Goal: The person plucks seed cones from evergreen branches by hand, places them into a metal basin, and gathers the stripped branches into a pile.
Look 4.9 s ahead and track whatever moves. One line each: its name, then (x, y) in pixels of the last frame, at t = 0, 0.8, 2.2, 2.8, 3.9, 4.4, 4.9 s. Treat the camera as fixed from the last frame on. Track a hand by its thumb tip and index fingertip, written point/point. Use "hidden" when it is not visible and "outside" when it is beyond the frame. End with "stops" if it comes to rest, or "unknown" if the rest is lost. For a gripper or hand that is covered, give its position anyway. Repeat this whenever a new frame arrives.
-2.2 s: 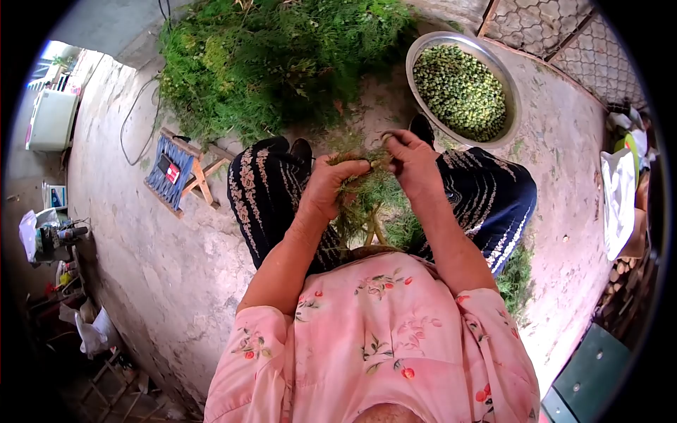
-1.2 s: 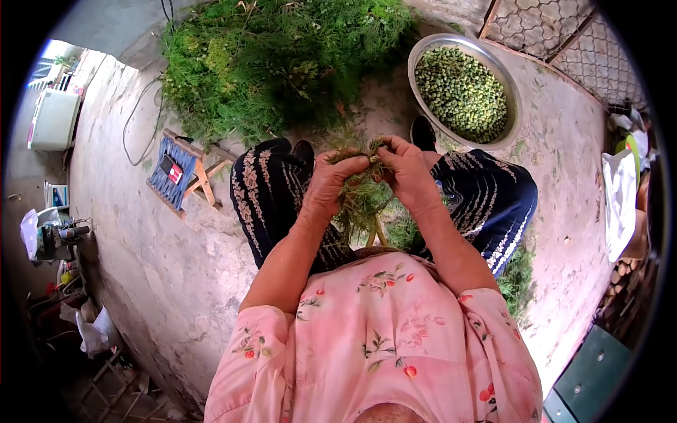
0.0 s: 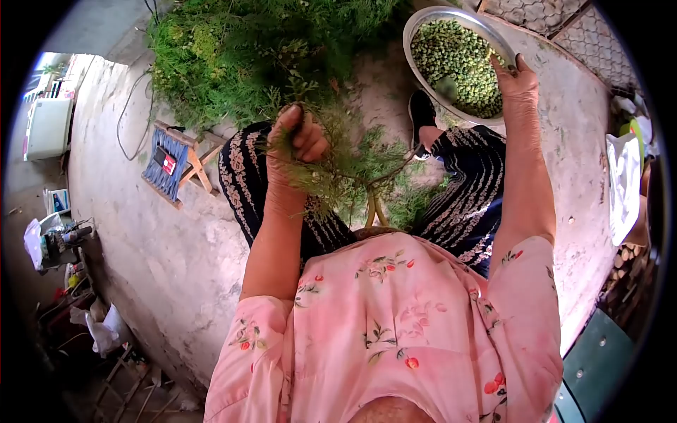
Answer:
evergreen branch with long stem: (336, 164) (318, 160) hidden hidden hidden hidden hidden
left hand: (293, 110)/(291, 128) (266, 100)/(273, 116) (233, 174)/(235, 169) (262, 147)/(263, 140) (304, 118)/(300, 109) (342, 107)/(339, 105) (345, 99)/(346, 99)
right hand: (519, 52)/(508, 50) (356, 176)/(354, 162) (565, 191)/(569, 186) (483, 89)/(488, 87) (456, 71)/(463, 72) (470, 81)/(469, 83) (508, 107)/(503, 103)

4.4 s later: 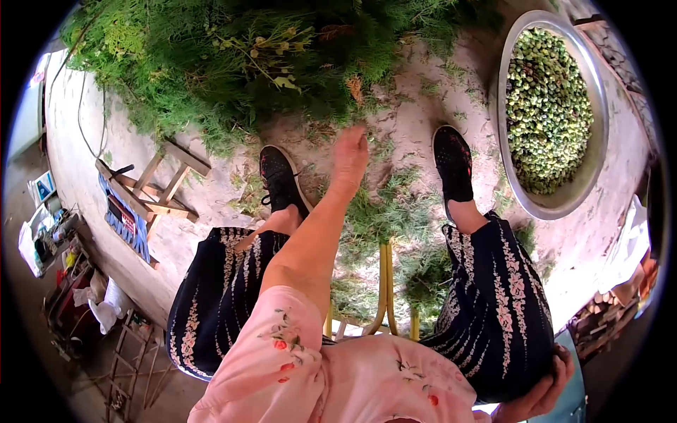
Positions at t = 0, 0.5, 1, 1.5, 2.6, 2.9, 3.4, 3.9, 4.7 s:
left hand: (365, 137)/(360, 133) (373, 139)/(374, 135) (434, 174)/(436, 165) (529, 146)/(509, 106) (405, 75)/(413, 57) (404, 113)/(413, 101) (402, 73)/(403, 64) (410, 112)/(413, 101) (413, 98)/(383, 74)
right hand: (552, 374)/(557, 352) (567, 359)/(572, 336) (466, 203)/(466, 191) (442, 193)/(436, 173) (441, 176)/(435, 165) (443, 173)/(437, 164) stops

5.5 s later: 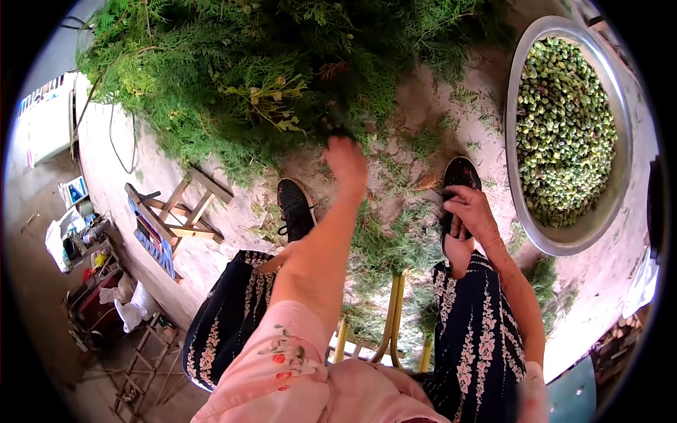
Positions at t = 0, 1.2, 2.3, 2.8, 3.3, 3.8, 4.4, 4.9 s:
evergreen sprig with seed cones: hidden hidden hidden hidden (384, 152) (409, 153) (403, 148) (366, 406)
left hand: (356, 146)/(347, 140) (438, 171)/(439, 164) (546, 216)/(546, 166) (330, 125)/(312, 131) (415, 173)/(406, 167) (409, 146)/(414, 138) (397, 165)/(393, 152) (349, 412)/(355, 396)
right hand: (450, 205)/(447, 193) (455, 195)/(452, 175) (457, 192)/(455, 182) (459, 188)/(457, 180) (459, 187)/(457, 179) (459, 188)/(456, 180) (470, 204)/(465, 198) outside

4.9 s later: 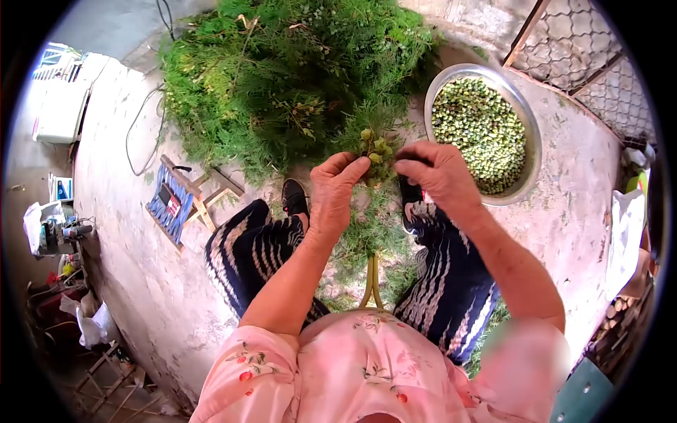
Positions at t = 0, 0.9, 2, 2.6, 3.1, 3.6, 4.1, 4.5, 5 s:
evergreen sprig with seed cones: (370, 146) (365, 260) (359, 261) (369, 267) (370, 271) (370, 273) (370, 277) (367, 266) (376, 261)
left hand: (363, 161)/(364, 157) (359, 263)/(361, 259) (359, 265)/(357, 261) (365, 271)/(358, 277) (363, 271)/(363, 273) (363, 275)/(364, 276) (367, 273)/(358, 278) (367, 267)/(371, 262) (370, 268)/(373, 260)
right hand: (401, 166)/(399, 163) (389, 273)/(388, 255) (404, 259)/(392, 254) (404, 256)/(396, 244) (384, 268)/(383, 251) (391, 261)/(383, 255) (423, 246)/(417, 245) (417, 267)/(415, 260) (415, 250)/(409, 251)

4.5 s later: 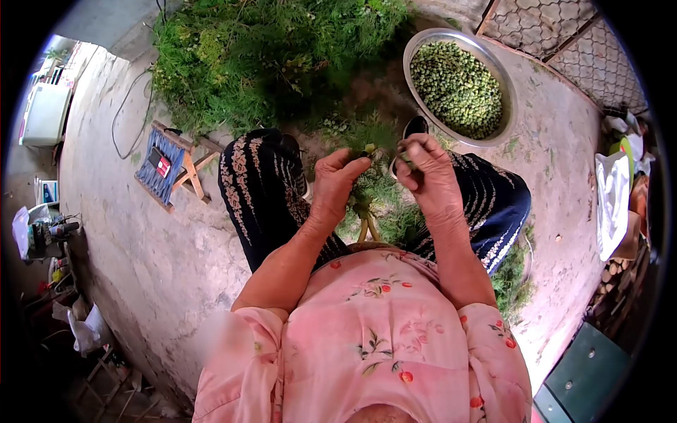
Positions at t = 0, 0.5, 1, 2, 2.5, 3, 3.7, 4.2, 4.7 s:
evergreen sprig with seed cones: (366, 161) (373, 160) (342, 135) (355, 149) (360, 146) (364, 151) (361, 149) stops
left hand: (366, 160)/(369, 158) (368, 165)/(370, 161) (346, 147)/(353, 150) (359, 156)/(358, 151) (371, 169)/(367, 169) (371, 175)/(367, 178) (365, 169)/(361, 170) (364, 170)/(364, 172) (360, 160)/(359, 161)
right hand: (414, 145)/(412, 140) (409, 145)/(403, 149) (527, 85)/(511, 79) (387, 147)/(384, 136) (387, 153)/(387, 146) (385, 155)/(376, 159) (383, 155)/(385, 149) (369, 166)/(370, 158) (404, 148)/(396, 146)

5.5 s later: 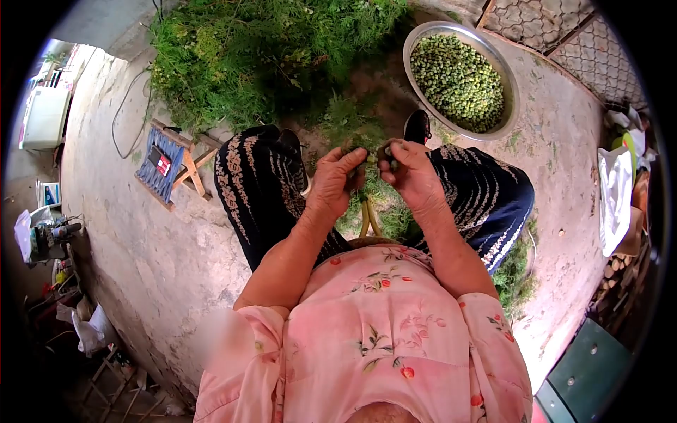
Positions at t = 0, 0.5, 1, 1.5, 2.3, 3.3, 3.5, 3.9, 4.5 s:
evergreen sprig with seed cones: (355, 140) (352, 136) (352, 135) (346, 137) (339, 130) (366, 133) (364, 124) hidden hidden
left hand: (362, 153)/(360, 151) (360, 152)/(358, 147) (358, 148)/(361, 147) (354, 148)/(356, 153) (350, 146)/(354, 146) (376, 167)/(371, 149) (322, 110)/(315, 99) (259, 45)/(262, 44) (258, 36)/(267, 37)
right hand: (396, 144)/(390, 144) (380, 148)/(374, 151) (394, 143)/(388, 144) (362, 157)/(363, 156) (406, 145)/(398, 140) (371, 124)/(366, 117) (381, 125)/(377, 119) (379, 164)/(381, 159) (359, 124)/(359, 117)

